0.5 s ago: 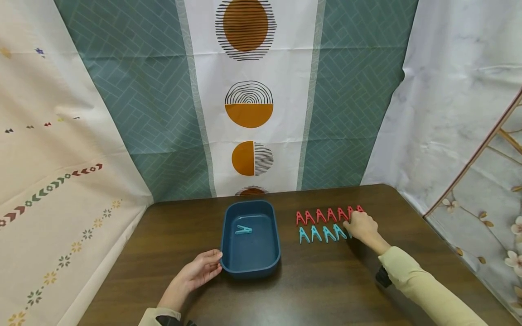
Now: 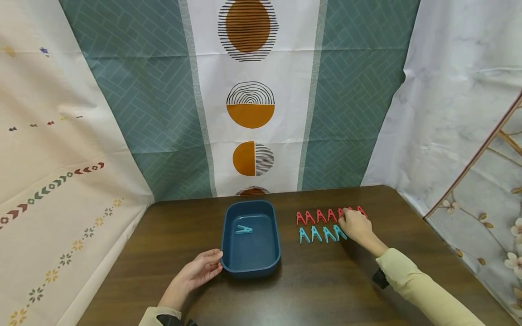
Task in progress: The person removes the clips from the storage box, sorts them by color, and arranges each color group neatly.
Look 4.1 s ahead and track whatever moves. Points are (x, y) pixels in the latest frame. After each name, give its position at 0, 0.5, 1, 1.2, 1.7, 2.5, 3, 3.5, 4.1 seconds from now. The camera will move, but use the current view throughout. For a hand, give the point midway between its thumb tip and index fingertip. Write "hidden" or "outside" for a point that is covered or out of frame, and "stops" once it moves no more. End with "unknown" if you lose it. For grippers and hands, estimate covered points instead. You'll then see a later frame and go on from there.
right hand: (343, 221) (329, 212) (310, 212) (300, 213) (282, 217) (258, 224) (246, 235) stops

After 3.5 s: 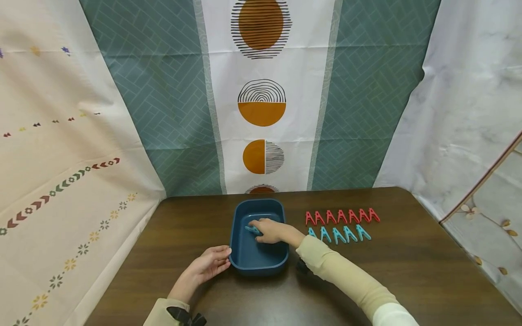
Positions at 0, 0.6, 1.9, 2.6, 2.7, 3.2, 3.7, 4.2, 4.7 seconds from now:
light blue clothespin: (253, 230) (254, 231) (259, 231) (265, 228) (268, 227) (277, 224) (285, 223) (298, 222) (321, 225)
right hand: (249, 234) (251, 233) (257, 232) (262, 230) (265, 229) (275, 226) (283, 225) (297, 224) (317, 227)

